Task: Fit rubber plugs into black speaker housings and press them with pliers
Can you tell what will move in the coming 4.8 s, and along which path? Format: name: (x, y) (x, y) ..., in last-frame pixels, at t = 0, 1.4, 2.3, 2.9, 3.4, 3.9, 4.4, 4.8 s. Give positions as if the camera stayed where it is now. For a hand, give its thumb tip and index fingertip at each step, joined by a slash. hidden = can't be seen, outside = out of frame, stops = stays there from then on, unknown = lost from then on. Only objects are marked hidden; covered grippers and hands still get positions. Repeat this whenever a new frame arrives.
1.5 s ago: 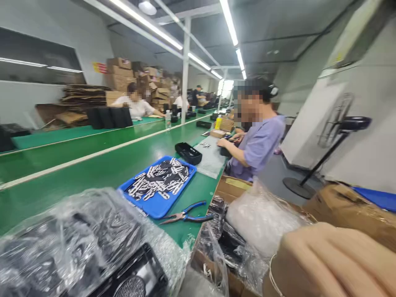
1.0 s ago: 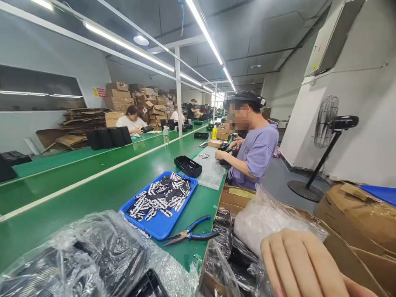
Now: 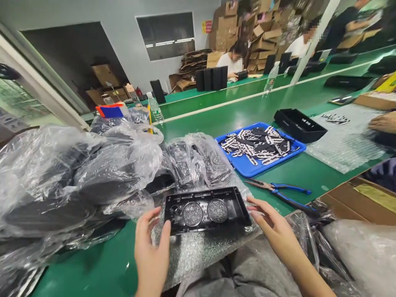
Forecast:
black speaker housing: (206, 211) (220, 213) (215, 216) stops
black oblong rubber plug: hidden (253, 145) (204, 197) (208, 201) (211, 204) (204, 204) (203, 194) (206, 196)
white backing strip: hidden hidden hidden hidden hidden (225, 198) (281, 221) hidden
left hand: (167, 219)/(159, 212) (197, 225)/(195, 201) (203, 200)/(207, 189) (206, 202)/(208, 197) (211, 209)/(213, 200) (202, 203)/(192, 195) (200, 203)/(189, 188) (208, 210)/(199, 198)
right hand: (249, 208)/(243, 199) (248, 143)/(250, 145) (207, 201)/(206, 207) (207, 205)/(208, 212) (215, 208)/(215, 214) (237, 198)/(237, 202) (288, 228)/(286, 225) (198, 202)/(199, 193)

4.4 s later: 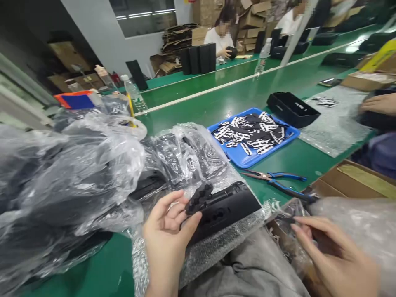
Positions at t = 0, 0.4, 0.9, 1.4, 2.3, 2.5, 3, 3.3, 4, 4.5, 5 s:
black speaker housing: (223, 213) (223, 213) (198, 219) (198, 212) (207, 210) (208, 212) (209, 213) (210, 217) (210, 225) (210, 224) (215, 210)
black oblong rubber plug: (199, 199) (203, 203) (207, 203) (206, 201) (204, 201) (206, 203) (207, 205) (209, 217) (213, 225) (210, 227) (215, 214)
left hand: (196, 209)/(181, 193) (206, 219)/(195, 206) (176, 208)/(185, 196) (183, 203)/(190, 200) (190, 205)/(195, 204) (191, 208)/(196, 207) (194, 211)/(197, 210) (198, 224)/(202, 220) (198, 236)/(206, 231) (202, 234)/(208, 229) (185, 228)/(201, 201)
right hand: (290, 223)/(289, 220) (195, 214)/(195, 201) (206, 205)/(200, 202) (203, 211)/(195, 205) (212, 193)/(220, 198) (212, 196)/(221, 201) (215, 197)/(222, 202) (220, 206)/(225, 211) (223, 218)/(221, 223) (219, 220)/(216, 220) (273, 185)/(270, 172)

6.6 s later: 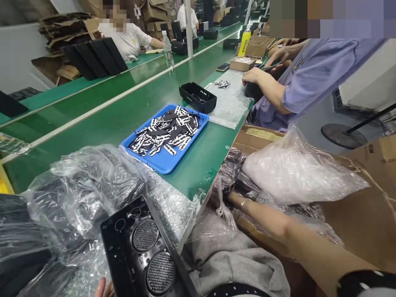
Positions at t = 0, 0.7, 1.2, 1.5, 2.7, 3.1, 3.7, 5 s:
black speaker housing: (145, 252) (145, 252) (149, 289) outside (155, 293) (158, 284) (158, 286) (159, 294)
blue-handled pliers: hidden hidden hidden (170, 229) (187, 227) (190, 256) (194, 257) (204, 260)

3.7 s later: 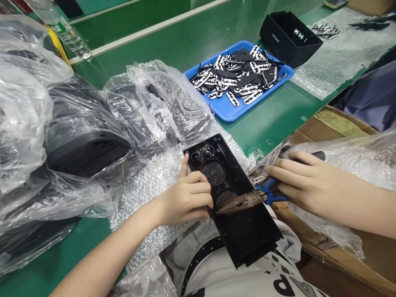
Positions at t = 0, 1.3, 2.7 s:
blue-handled pliers: (262, 195) (269, 200) (255, 136)
left hand: (216, 210)/(207, 210) (213, 218)/(207, 217) (195, 189)/(196, 169)
right hand: (275, 183)/(281, 191) (288, 190)/(289, 195) unknown

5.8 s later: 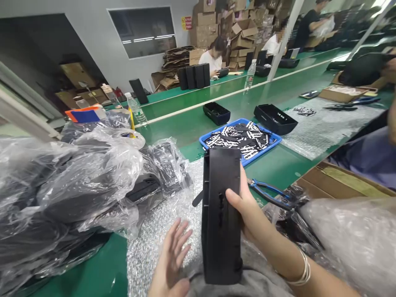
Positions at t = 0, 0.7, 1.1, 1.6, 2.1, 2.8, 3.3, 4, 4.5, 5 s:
black speaker housing: (222, 214) (213, 237) (208, 224) (202, 210) (202, 205) stops
black oblong rubber plug: (198, 199) (198, 199) (198, 199) (200, 178) (196, 240) (189, 236) (191, 235) stops
right hand: (224, 183)/(233, 159) (219, 270)/(186, 226) (207, 194)/(201, 193) (206, 174)/(210, 178) (203, 226)/(203, 233) (192, 228)/(192, 238) (198, 232)/(197, 241) (193, 231)/(192, 239) stops

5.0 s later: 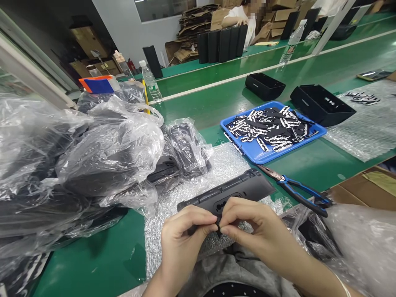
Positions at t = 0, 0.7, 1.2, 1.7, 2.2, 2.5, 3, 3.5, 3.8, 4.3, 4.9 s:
black speaker housing: (226, 196) (226, 196) (226, 196) (226, 196) (226, 196) (217, 201) (217, 197) (220, 196) (216, 198) (212, 200) (223, 197)
black oblong rubber plug: (218, 227) (211, 225) (214, 212) (210, 204) (215, 214) (235, 195) (230, 188) (228, 175) (225, 186) (224, 192) (220, 187)
white backing strip: hidden hidden (246, 208) (288, 223) hidden hidden hidden hidden hidden hidden hidden
left hand: (215, 220)/(219, 227) (221, 223)/(222, 221) (208, 215)/(201, 203) (209, 212)/(200, 203) (213, 225)/(204, 208) (214, 215)/(201, 192) (208, 206)/(202, 197) (207, 206)/(202, 192) (202, 201)/(200, 190) (192, 190)/(199, 185) (207, 188)/(210, 192)
right hand: (219, 227)/(220, 237) (226, 225)/(225, 231) (262, 206)/(264, 215) (296, 231)/(295, 223) (213, 222)/(208, 207) (225, 200)/(223, 192) (222, 191)/(218, 188) (224, 183)/(222, 182) (220, 191)/(217, 186) (219, 198)/(214, 192) (231, 178)/(239, 188)

